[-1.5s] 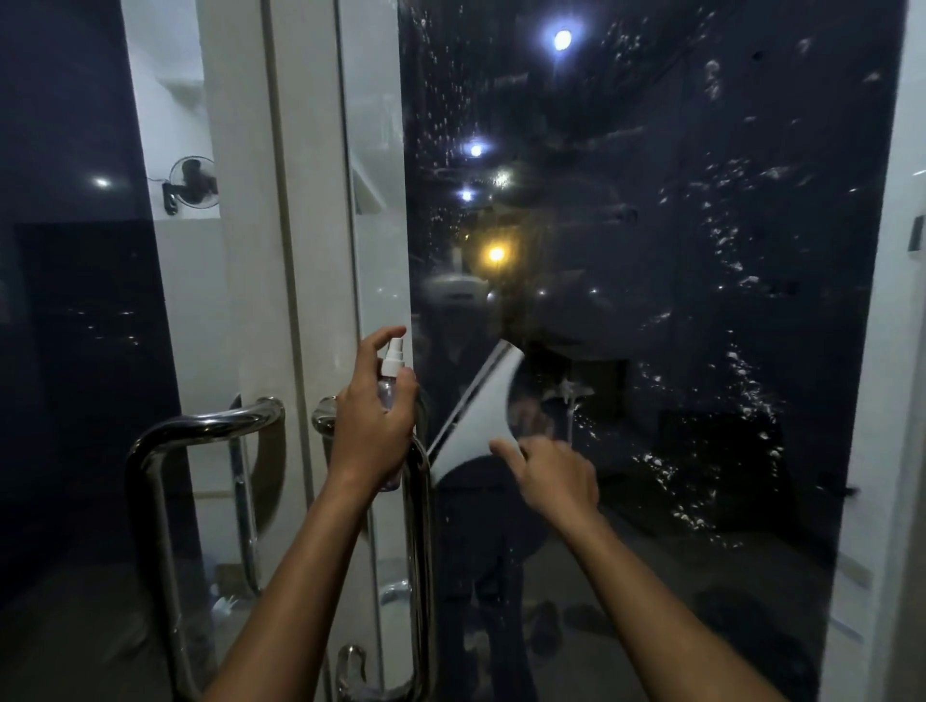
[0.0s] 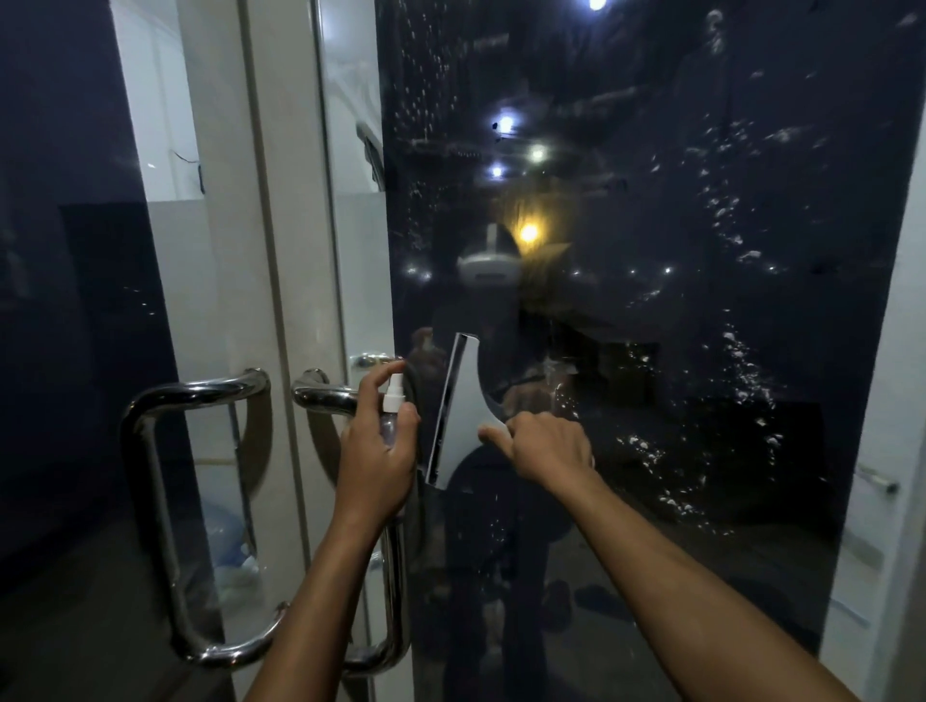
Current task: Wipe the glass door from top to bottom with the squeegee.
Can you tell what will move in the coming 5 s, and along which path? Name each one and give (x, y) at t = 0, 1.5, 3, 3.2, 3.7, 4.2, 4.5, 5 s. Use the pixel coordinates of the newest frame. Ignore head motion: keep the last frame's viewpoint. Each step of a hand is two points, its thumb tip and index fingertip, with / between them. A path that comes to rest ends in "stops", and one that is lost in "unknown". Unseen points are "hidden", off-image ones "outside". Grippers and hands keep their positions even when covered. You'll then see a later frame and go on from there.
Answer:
white squeegee: (469, 415) (601, 415) (569, 507) (574, 514) (572, 554) (538, 412) (598, 429) (607, 425)
small clear spray bottle: (391, 423) (494, 454) (479, 481) (487, 483) (495, 501) (501, 441) stops
left hand: (408, 404)/(408, 363) (507, 436)/(512, 400) (497, 464)/(503, 429) (503, 467)/(509, 433) (508, 482)/(514, 448) (516, 425)/(517, 390) stops
right hand: (487, 424)/(518, 440) (619, 425)/(649, 451) (572, 521)/(567, 574) (575, 532)/(562, 578) (577, 575)/(562, 611) (552, 427)/(580, 462) (608, 439)/(639, 474) (616, 435)/(642, 462)

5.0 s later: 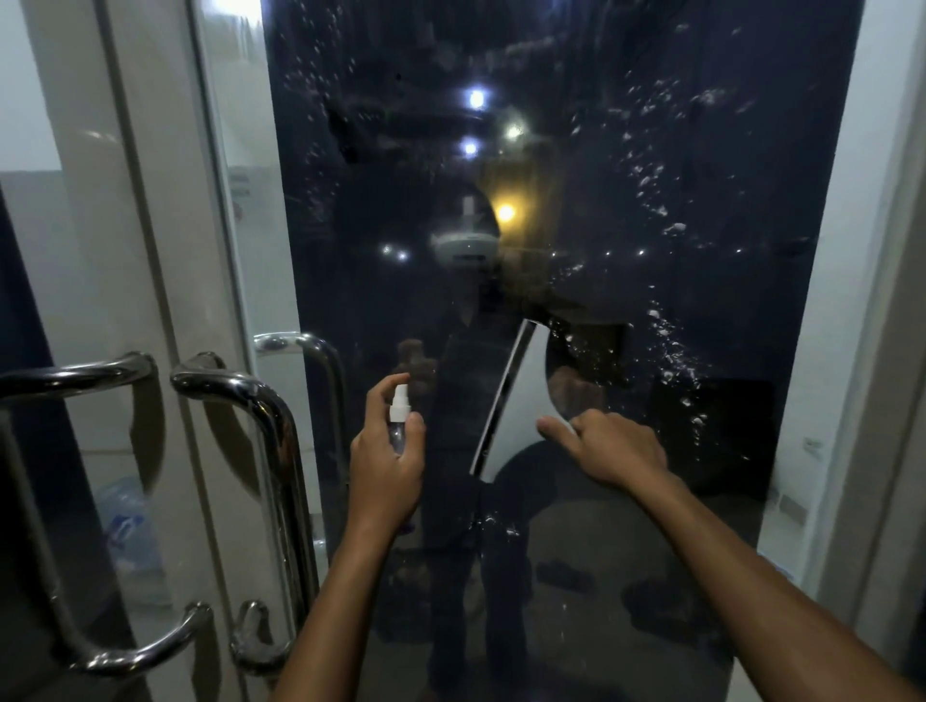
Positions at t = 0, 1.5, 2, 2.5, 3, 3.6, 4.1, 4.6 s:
white squeegee: (530, 408) (463, 396) (478, 472) (471, 488) (450, 382) (452, 376) (471, 471) (478, 417)
small clear spray bottle: (398, 433) (399, 446) (372, 449) (362, 457) (343, 420) (311, 421) (308, 424) (307, 389)
left hand: (415, 413)/(415, 377) (418, 425)/(416, 389) (392, 427)/(390, 391) (383, 434)/(381, 400) (365, 401)/(362, 364) (333, 400)/(330, 364) (331, 404)/(328, 367) (329, 369)/(327, 330)
right hand: (535, 418)/(565, 446) (478, 409)/(505, 433) (478, 481)/(477, 536) (469, 500)/(446, 542) (456, 404)/(453, 461) (458, 400)/(435, 443) (477, 494)/(455, 543) (479, 432)/(464, 480)

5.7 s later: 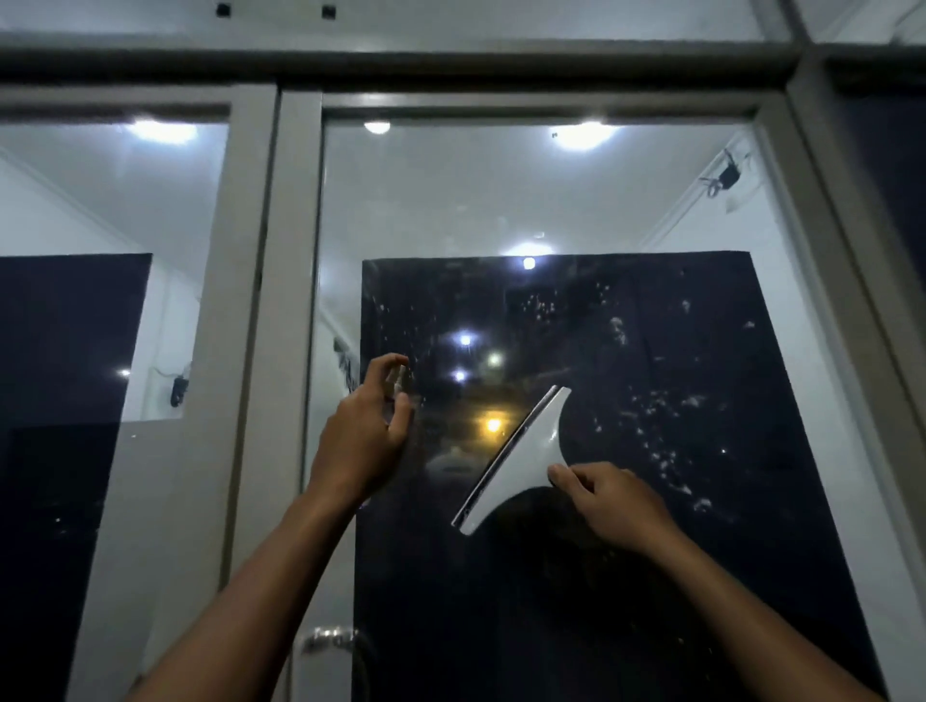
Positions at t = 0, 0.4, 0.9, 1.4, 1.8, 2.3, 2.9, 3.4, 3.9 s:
white squeegee: (532, 463) (534, 417) (521, 405) (482, 386) (462, 344) (447, 311) (435, 379) (453, 396) (434, 390)
small clear spray bottle: (392, 401) (415, 342) (401, 335) (382, 334) (370, 338) (348, 373) (347, 388) stops
left hand: (406, 393)/(405, 360) (420, 337)/(413, 307) (411, 331)/(405, 300) (387, 335)/(384, 294) (375, 338)/(370, 299) (357, 369)/(352, 334) (356, 387)/(353, 351) stops
right hand: (552, 463)/(572, 511) (559, 410)/(582, 451) (541, 400)/(542, 440) (488, 403)/(481, 432) (465, 356)/(458, 389) (448, 324)/(451, 356) (448, 384)/(481, 414) (469, 393)/(516, 406) (453, 389)/(500, 399)

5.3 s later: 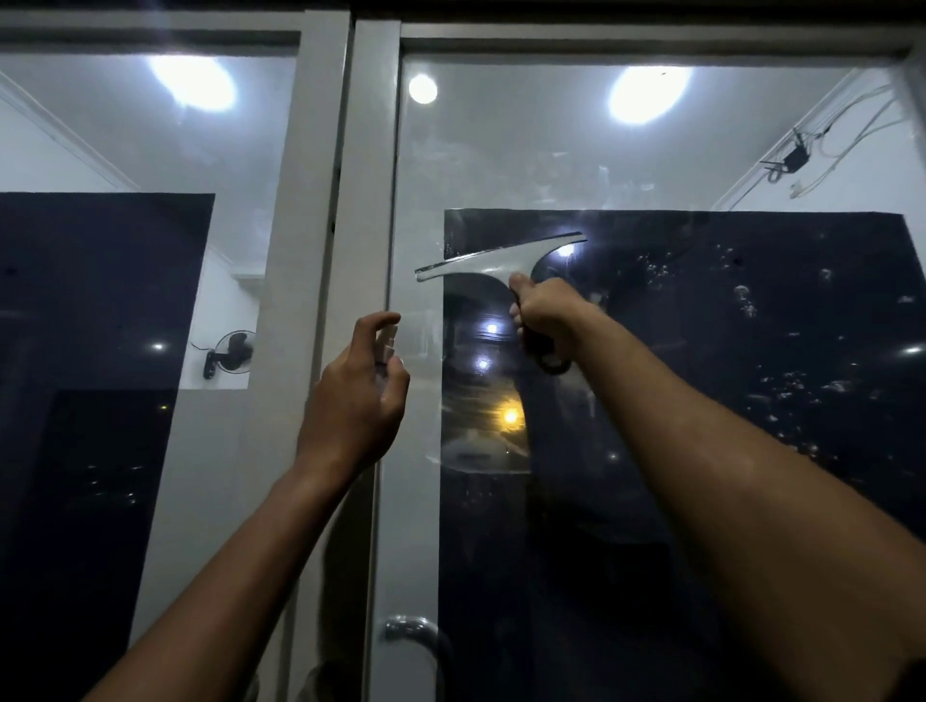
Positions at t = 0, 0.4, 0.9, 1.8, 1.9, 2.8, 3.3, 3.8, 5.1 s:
white squeegee: (509, 265) (508, 376) (521, 363) (546, 393) (546, 449) (570, 456) (585, 518) (595, 472) (603, 503)
small clear spray bottle: (383, 360) (392, 357) (386, 355) (398, 388) (397, 397) (420, 444) (427, 492) (403, 510) (450, 528)
left hand: (397, 357)/(394, 314) (404, 354)/(401, 310) (400, 349)/(395, 306) (413, 381)/(408, 337) (411, 391)/(410, 347) (435, 433)/(436, 384) (441, 479)/(442, 428) (420, 498)/(419, 445) (470, 514)/(465, 464)
right hand: (512, 277)/(509, 311) (507, 397)/(493, 436) (523, 387)/(507, 427) (554, 411)/(547, 461) (552, 472)/(543, 525) (579, 463)/(566, 490) (592, 530)/(576, 572) (602, 491)/(582, 529) (613, 518)/(600, 564)

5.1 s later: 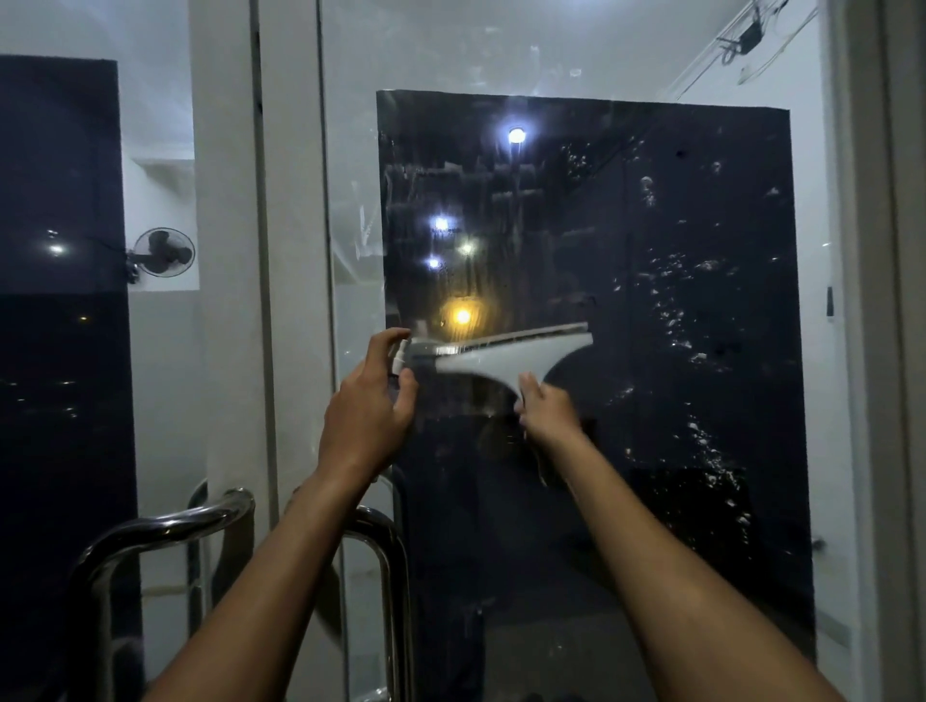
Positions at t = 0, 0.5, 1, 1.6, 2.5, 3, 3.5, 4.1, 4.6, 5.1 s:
white squeegee: (518, 360) (463, 368) (427, 371) (458, 349) (537, 361) (543, 438) (532, 423) (489, 437) (445, 472) (458, 523)
small clear spray bottle: (395, 378) (378, 397) (352, 387) (330, 380) (361, 369) (412, 382) (403, 393) (377, 397) (321, 404) (314, 416)
left hand: (410, 367)/(404, 330) (392, 386)/(389, 350) (363, 376)/(361, 341) (344, 369)/(339, 333) (372, 357)/(370, 322) (425, 371)/(423, 337) (417, 383)/(415, 351) (393, 382)/(390, 348) (337, 393)/(331, 356) (329, 402)/(323, 364)
right hand: (525, 371)/(514, 404) (474, 369)/(489, 383) (441, 370)/(462, 375) (462, 346)/(487, 363) (545, 365)/(563, 406) (550, 444)/(545, 493) (537, 436)/(519, 476) (494, 448)/(478, 492) (449, 482)/(442, 532) (465, 535)/(478, 587)

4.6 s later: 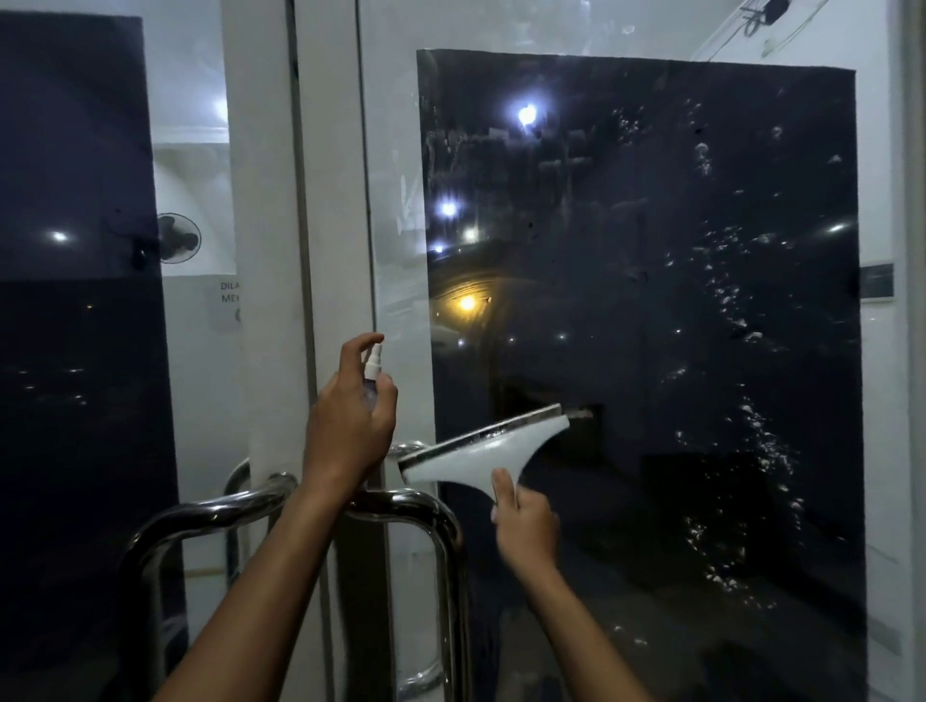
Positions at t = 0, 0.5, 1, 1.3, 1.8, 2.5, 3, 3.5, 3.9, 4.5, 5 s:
white squeegee: (493, 456) (506, 508) (513, 564) (497, 552) (524, 596) (562, 652) (621, 680) (684, 664) (691, 661) (806, 649) (848, 607)
small clear spray bottle: (370, 385) (365, 396) (375, 440) (391, 474) (459, 630) outside outside outside (648, 686) (717, 681) (754, 633)
left hand: (386, 373)/(379, 334) (381, 382)/(373, 342) (394, 420)/(384, 379) (410, 453)/(406, 410) (473, 600)/(466, 552) outside/(511, 672) outside/(530, 677) (581, 697)/(572, 649) (650, 659)/(640, 616) (716, 659)/(709, 614) (755, 614)/(750, 575)
right hand: (499, 466)/(492, 517) (516, 521)/(529, 573) (520, 581)/(542, 639) (506, 564)/(521, 617) (535, 608)/(551, 659) (576, 669)/outside (637, 694)/outside (697, 676)/outside (709, 669)/(738, 689) (834, 666)/(857, 675) (868, 618)/(909, 662)

